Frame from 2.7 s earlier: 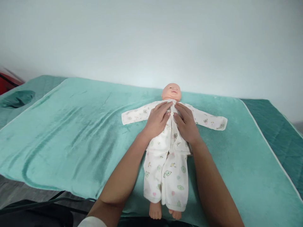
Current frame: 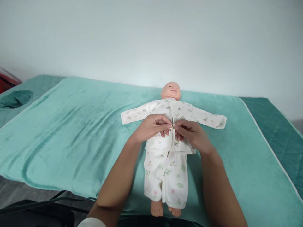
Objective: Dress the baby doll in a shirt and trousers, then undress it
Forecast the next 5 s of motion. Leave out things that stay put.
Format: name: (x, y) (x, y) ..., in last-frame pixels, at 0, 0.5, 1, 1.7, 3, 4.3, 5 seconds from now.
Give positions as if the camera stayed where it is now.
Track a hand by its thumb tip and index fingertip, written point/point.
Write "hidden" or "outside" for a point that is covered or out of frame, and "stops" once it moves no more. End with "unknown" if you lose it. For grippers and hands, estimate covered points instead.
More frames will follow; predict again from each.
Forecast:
left hand: (174, 126)/(171, 128) (173, 128)/(172, 129) (175, 129)/(169, 129) (174, 129)/(170, 127) (164, 115)/(165, 115) (155, 123)/(158, 116) (148, 148)/(150, 144)
right hand: (174, 126)/(176, 135) (175, 124)/(174, 130) (172, 131)/(173, 127) (173, 128)/(172, 127) (185, 118)/(184, 118) (190, 154)/(189, 143) (191, 155)/(192, 150)

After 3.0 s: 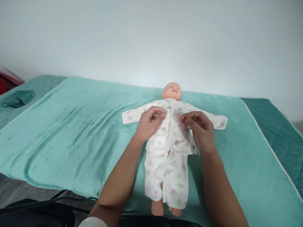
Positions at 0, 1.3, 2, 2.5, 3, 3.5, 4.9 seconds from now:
left hand: (165, 115)/(166, 115) (156, 123)/(159, 116) (149, 148)/(150, 144) (139, 143)/(140, 143) (128, 120)/(128, 113) (125, 118)/(123, 109) (152, 200)/(158, 200)
right hand: (186, 118)/(185, 118) (191, 154)/(189, 143) (192, 156)/(192, 151) (205, 149)/(205, 148) (221, 123)/(227, 119) (226, 127)/(229, 122) (190, 210)/(187, 211)

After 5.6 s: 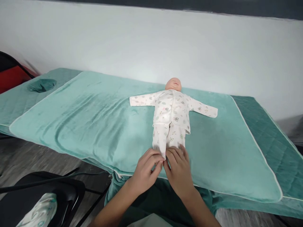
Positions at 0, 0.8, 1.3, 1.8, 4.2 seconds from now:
white garment with teal prints: (40, 212) (40, 212) (40, 212) (40, 212) (26, 165)
left hand: (160, 161)/(164, 162) (156, 162)/(161, 162) (151, 160)/(155, 157) (156, 108)/(158, 109) (55, 159)/(28, 165)
right hand: (166, 157)/(163, 156) (168, 159)/(164, 160) (174, 163)/(169, 161) (188, 112)/(186, 111) (172, 164)/(172, 142)

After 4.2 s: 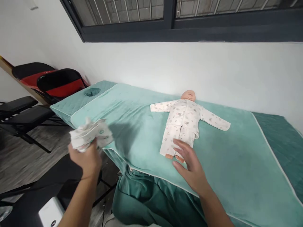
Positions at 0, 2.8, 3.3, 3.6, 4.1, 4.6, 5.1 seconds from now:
white garment with teal prints: (90, 135) (243, 159) stops

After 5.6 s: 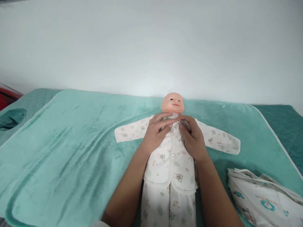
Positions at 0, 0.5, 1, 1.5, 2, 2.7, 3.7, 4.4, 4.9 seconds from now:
white patterned button-up baby shirt: (171, 151) (172, 151) (172, 151) (172, 150) (173, 153) (172, 153) (173, 151) (173, 146) (173, 143)
left hand: (171, 123)/(180, 121) (174, 129)/(176, 130) (173, 139)/(175, 137) (175, 139)/(174, 139) (176, 153)/(177, 152) (173, 162)/(173, 160) (173, 154)/(167, 149) (128, 128)/(123, 128) (154, 122)/(155, 117)
right hand: (181, 126)/(178, 118) (180, 129)/(175, 122) (177, 133)/(172, 133) (179, 134)/(178, 141) (197, 134)/(188, 136) (179, 159)/(176, 159) (197, 144)/(199, 139) (207, 138)/(213, 132) (195, 125)/(191, 117)

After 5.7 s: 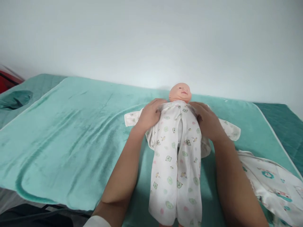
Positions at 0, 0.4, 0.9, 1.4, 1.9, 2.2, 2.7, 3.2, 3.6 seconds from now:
baby doll: (178, 139) (178, 140) (178, 141) (178, 139) (183, 141) (189, 143) (184, 144) (181, 141) (179, 143)
white patterned button-up baby shirt: (178, 129) (179, 130) (178, 131) (176, 130) (167, 130) (163, 131) (171, 132) (180, 131) (191, 131)
left hand: (155, 112)/(167, 103) (154, 114)/(162, 106) (153, 119)/(157, 107) (150, 112)/(152, 108) (142, 113)/(145, 107) (140, 117)/(143, 108) (150, 116)/(152, 111) (149, 118)/(150, 108) (193, 117)/(195, 116)
right hand: (198, 115)/(190, 103) (200, 120)/(195, 110) (197, 119)/(190, 105) (154, 113)/(154, 111) (158, 113)/(159, 108) (164, 110)/(167, 107) (161, 111)/(160, 109) (204, 120)/(199, 111) (210, 117)/(206, 112)

